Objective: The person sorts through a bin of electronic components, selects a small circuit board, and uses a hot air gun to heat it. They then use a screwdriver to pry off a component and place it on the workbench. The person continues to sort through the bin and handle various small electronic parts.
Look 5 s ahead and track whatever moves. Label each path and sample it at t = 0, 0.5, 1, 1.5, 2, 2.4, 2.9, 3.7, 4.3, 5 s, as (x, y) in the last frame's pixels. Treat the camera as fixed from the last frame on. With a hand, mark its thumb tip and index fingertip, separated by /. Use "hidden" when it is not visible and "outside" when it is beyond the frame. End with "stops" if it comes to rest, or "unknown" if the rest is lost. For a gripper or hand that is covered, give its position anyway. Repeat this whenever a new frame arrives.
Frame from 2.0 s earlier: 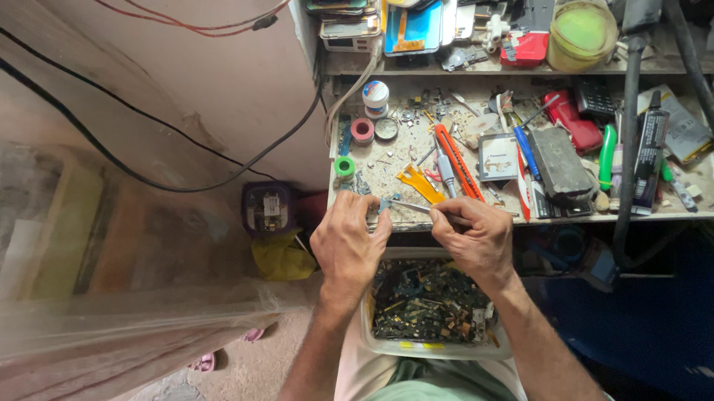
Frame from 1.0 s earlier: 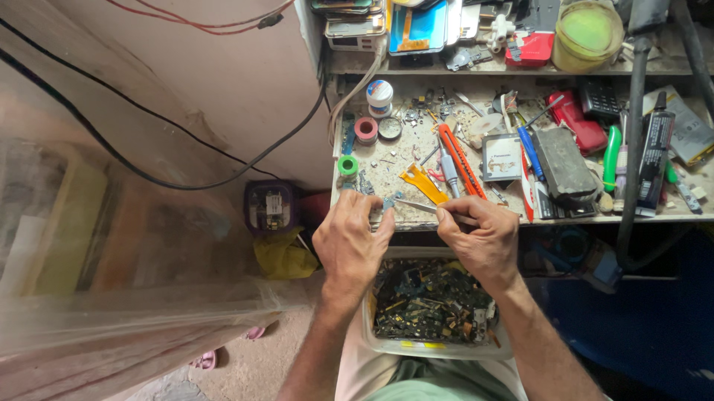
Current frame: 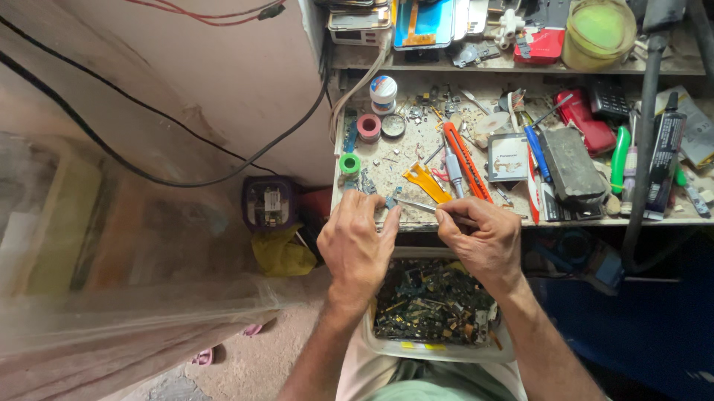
metal tweezers: (432, 209) (434, 210) (432, 207) (432, 207) (430, 208) (433, 208) (432, 209) (434, 207) (432, 209) (452, 215)
right hand: (439, 212)/(442, 210) (443, 212)/(447, 209) (441, 210)/(445, 207) (443, 209)/(447, 207) (440, 211)/(443, 210) (442, 209)/(446, 208) (442, 209)/(445, 209) (444, 209)/(448, 206) (441, 213)/(444, 208) (467, 218)/(467, 214)

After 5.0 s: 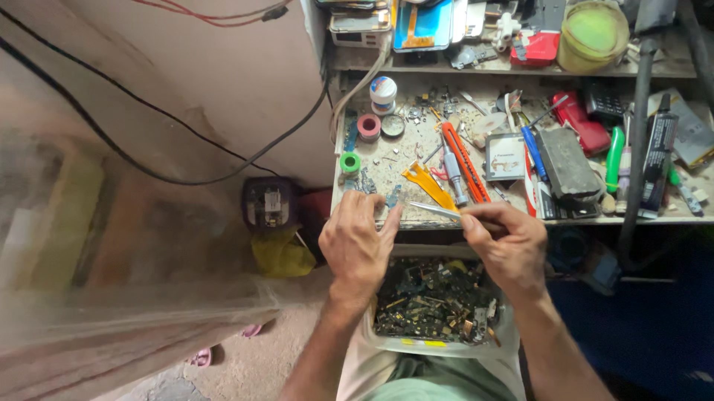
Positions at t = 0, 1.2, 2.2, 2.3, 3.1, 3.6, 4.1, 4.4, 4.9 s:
metal tweezers: (451, 214) (480, 284) (444, 305) (454, 298) (484, 276) (488, 274) (497, 280) (521, 274) (531, 280)
left hand: (400, 209)/(382, 203) (239, 301)/(236, 299) (329, 296)/(338, 305) (311, 294)/(307, 296) (384, 207)/(372, 211) (388, 176)/(383, 173) (408, 202)/(392, 198) (408, 201)/(392, 196) (396, 192)/(389, 193)
right hand: (466, 217)/(466, 212) (505, 302)/(498, 288) (467, 315)/(458, 302) (481, 309)/(471, 293) (511, 296)/(502, 277) (516, 295)/(506, 275) (525, 297)/(519, 282) (542, 289)/(533, 275) (554, 280)/(546, 272)

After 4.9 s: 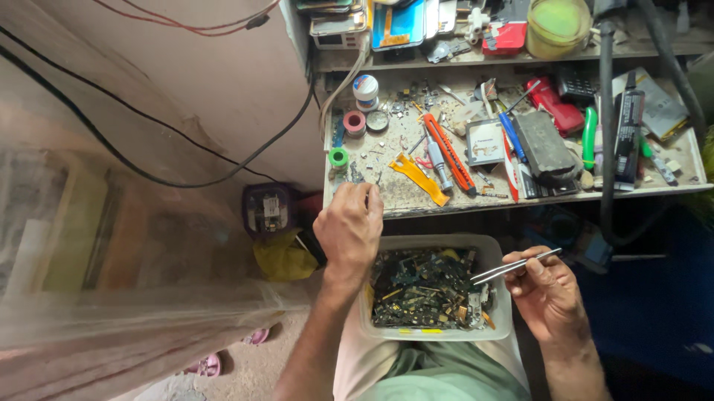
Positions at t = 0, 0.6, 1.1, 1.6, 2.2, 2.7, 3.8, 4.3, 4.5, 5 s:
metal tweezers: (515, 265) (528, 275) (537, 271) (562, 269) (564, 279) (567, 290) (514, 271) (509, 269) (510, 267) (517, 272)
left hand: (378, 187)/(372, 189) (372, 191)/(371, 206) (373, 195)/(374, 209) (375, 195)/(377, 205) (395, 205)/(379, 208) (368, 243)/(355, 247) (440, 282)/(442, 273) (437, 279)/(439, 273) (421, 280)/(423, 279) (420, 295)/(412, 281)
right hand: (536, 264)/(528, 256) (549, 274)/(541, 266) (561, 271)/(552, 264) (588, 276)/(579, 263) (589, 282)/(578, 270) (592, 268)/(572, 274) (500, 278)/(489, 279) (496, 275)/(483, 277) (497, 272)/(486, 275) (507, 266)/(493, 270)

